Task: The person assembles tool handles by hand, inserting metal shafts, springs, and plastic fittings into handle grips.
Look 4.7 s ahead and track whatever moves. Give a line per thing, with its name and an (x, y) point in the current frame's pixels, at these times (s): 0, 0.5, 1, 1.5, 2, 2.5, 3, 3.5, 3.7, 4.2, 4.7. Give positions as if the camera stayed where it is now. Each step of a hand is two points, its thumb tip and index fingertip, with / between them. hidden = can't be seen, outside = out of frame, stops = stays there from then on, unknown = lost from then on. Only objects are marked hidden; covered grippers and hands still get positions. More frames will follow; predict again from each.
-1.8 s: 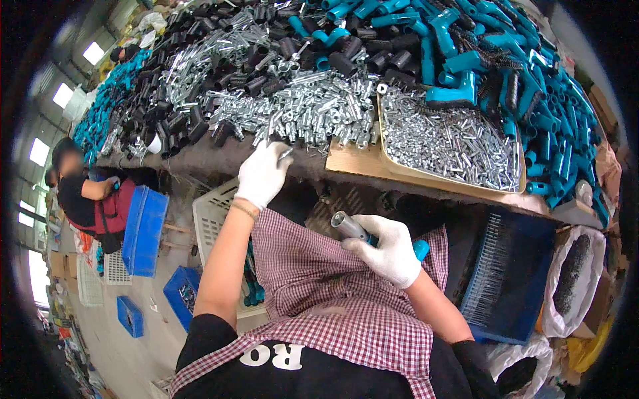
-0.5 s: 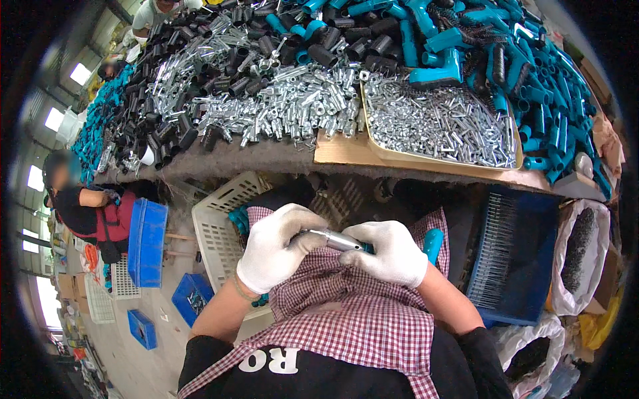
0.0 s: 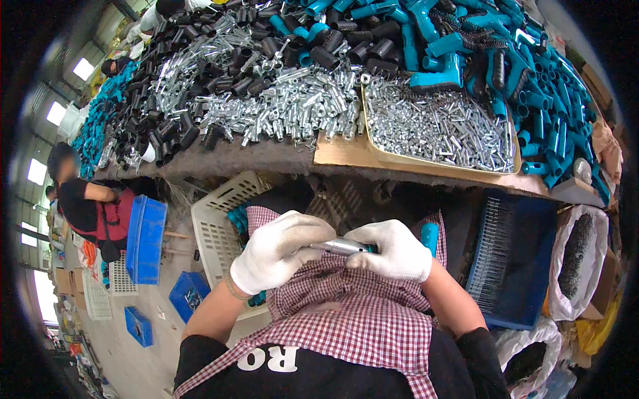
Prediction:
teal and black pistol-grip tool with metal barrel: (377, 250) (396, 243) (381, 267) (399, 239) (389, 248) (376, 258) (388, 243) (360, 230) (354, 231) (358, 228) (391, 246)
silver metal nozzle fitting: (319, 244) (307, 231) (324, 266) (310, 228) (309, 235) (308, 252) (300, 229) (269, 143) stops
silver metal nozzle fitting: hidden hidden hidden hidden hidden hidden hidden hidden (267, 124) (294, 201) (310, 227)
left hand: (318, 256)/(326, 239) (322, 235)/(313, 225) (325, 280)/(331, 259) (319, 226)/(316, 225) (329, 246)/(319, 227) (324, 275)/(324, 246) (315, 216)/(315, 223) (272, 152)/(268, 142) (269, 129)/(257, 125) (287, 190)/(289, 189) (317, 233)/(312, 215)
right hand: (348, 267)/(346, 245) (349, 251)/(352, 229) (361, 275)/(356, 271) (344, 247)/(354, 228) (341, 259)/(350, 232) (342, 279)/(343, 254) (338, 243)/(344, 231) (330, 239)/(334, 223) (323, 240)/(328, 223) (325, 234)/(330, 214) (342, 249)/(348, 227)

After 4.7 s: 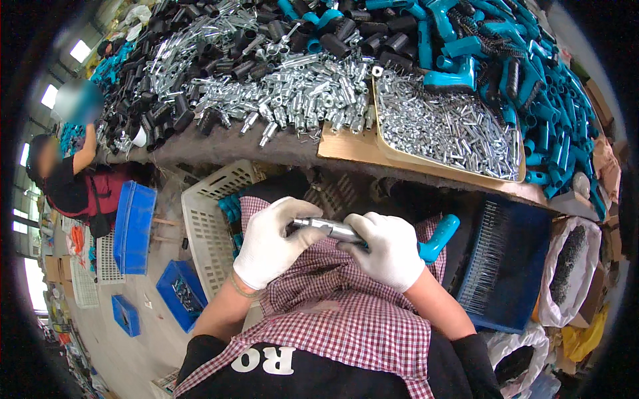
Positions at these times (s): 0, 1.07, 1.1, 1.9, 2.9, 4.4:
teal and black pistol-grip tool with metal barrel: (394, 246) (383, 254) (384, 253) (387, 254) (335, 248) (340, 230)
silver metal nozzle fitting: (313, 224) (327, 251) (322, 246) (322, 248) hidden hidden
left hand: (320, 231)/(315, 211) (325, 261)/(335, 241) (327, 262)/(338, 243) (325, 275)/(332, 239) (334, 258)/(336, 228) (356, 237)/(353, 233)
right hand: (344, 247)/(351, 225) (348, 273)/(349, 250) (349, 274)/(350, 250) (349, 271)/(348, 245) (355, 228)/(351, 221) (348, 209)/(353, 203)

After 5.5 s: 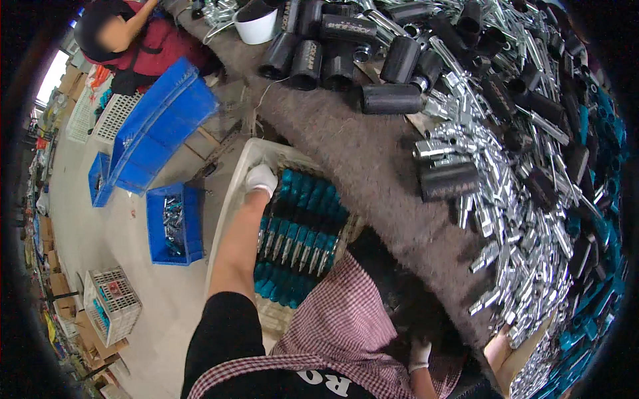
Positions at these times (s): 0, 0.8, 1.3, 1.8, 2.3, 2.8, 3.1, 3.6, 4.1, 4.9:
teal and black pistol-grip tool with metal barrel: (269, 204) (273, 205) (273, 205) (267, 216) (280, 206) (277, 215) (291, 196) (276, 202) stops
left hand: (272, 174)/(269, 173) (279, 226)/(282, 220) (270, 225)/(269, 214) (277, 209)/(265, 199) (291, 188)/(272, 179) (290, 211)/(271, 192) (297, 200)/(272, 184) (287, 182)/(268, 169) (336, 225)/(334, 221) (333, 233)/(329, 233)
right hand: (409, 337)/(412, 332) (419, 338)/(421, 332) (476, 363)/(475, 347) unknown

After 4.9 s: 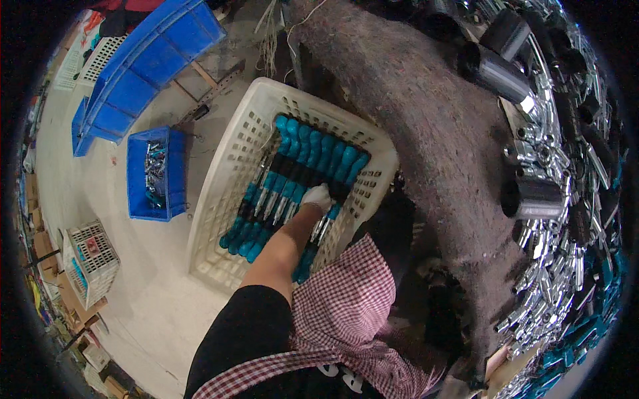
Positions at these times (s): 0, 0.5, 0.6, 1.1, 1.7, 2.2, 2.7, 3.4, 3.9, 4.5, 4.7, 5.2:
shiny metal tube: hidden hidden hidden hidden (608, 266) (586, 240) (594, 199) outside outside outside outside outside
black coil spring: hidden hidden hidden hidden hidden hidden hidden hidden hidden (528, 381) outside outside
left hand: (331, 197)/(326, 195) (331, 187)/(322, 181) (341, 186)/(332, 180) (339, 202)/(332, 196) (508, 293)/(518, 271) (579, 231)/(586, 216) (583, 200)/(585, 170) (407, 387)/(440, 371) outside outside/(503, 397) outside/(500, 396) outside/(446, 394)
right hand: (516, 305)/(502, 289) (512, 291)/(497, 277) (515, 290)/(499, 275) (501, 345)/(491, 328) (454, 389)/(447, 356) (453, 398)/(449, 369) (446, 398)/(441, 374) (432, 396)/(442, 378) outside/(472, 391) (523, 388)/(528, 373) outside/(452, 398) outside/(436, 391)

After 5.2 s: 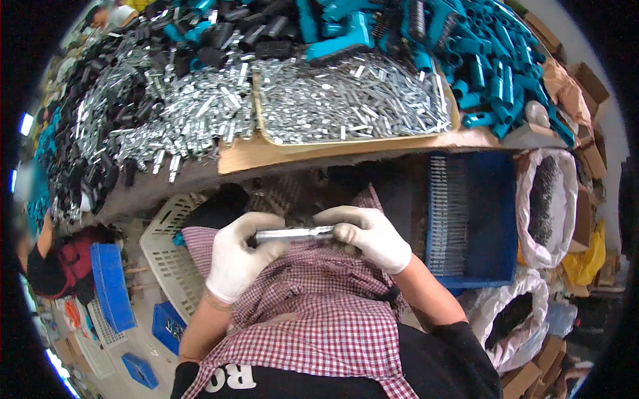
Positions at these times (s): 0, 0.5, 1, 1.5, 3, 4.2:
shiny metal tube: (294, 235) (329, 251) (311, 252) (285, 253) (233, 274) (237, 257)
black coil spring: (329, 232) (337, 246) (316, 242) (300, 241) (272, 252) (277, 235)
thin metal rod: hidden hidden (439, 254) (443, 231) (306, 234) (287, 229)
left hand: (282, 246)/(275, 218) (315, 265)/(314, 247) (296, 263)/(292, 246) (286, 264)/(283, 248) (255, 282)/(248, 257) (256, 266)/(248, 244)
right hand: (328, 234)/(317, 222) (426, 217)/(425, 210) (439, 251)/(439, 246) (441, 227)/(445, 218) (312, 237)/(311, 226) (278, 207)/(266, 184)

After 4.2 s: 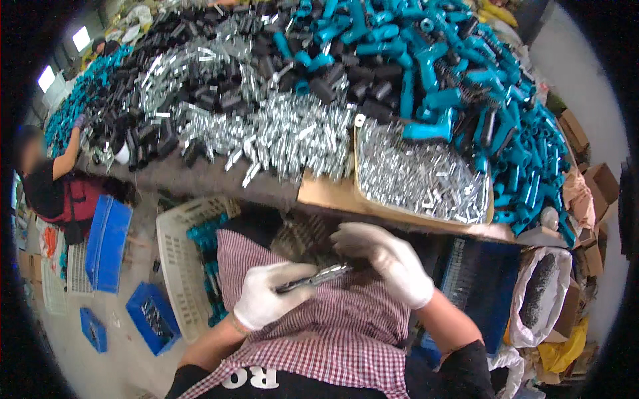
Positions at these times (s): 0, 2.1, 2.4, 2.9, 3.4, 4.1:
shiny metal tube: (313, 278) (296, 270) (304, 287) (305, 311) hidden hidden
black coil spring: (339, 269) (322, 259) (333, 281) hidden hidden hidden
teal plastic handle housing: hidden (347, 307) (369, 287) (344, 308) (343, 308) (341, 293)
left hand: (310, 290)/(309, 269) (292, 283)/(291, 262) (303, 300)/(305, 279) (320, 326)/(324, 295) (349, 322)/(354, 293) (334, 312)/(335, 282)
right hand: (376, 250)/(349, 225) (342, 327)/(334, 306) (386, 291)/(372, 274) (351, 317)/(344, 288) (348, 309)/(339, 284) (425, 221)/(423, 216)

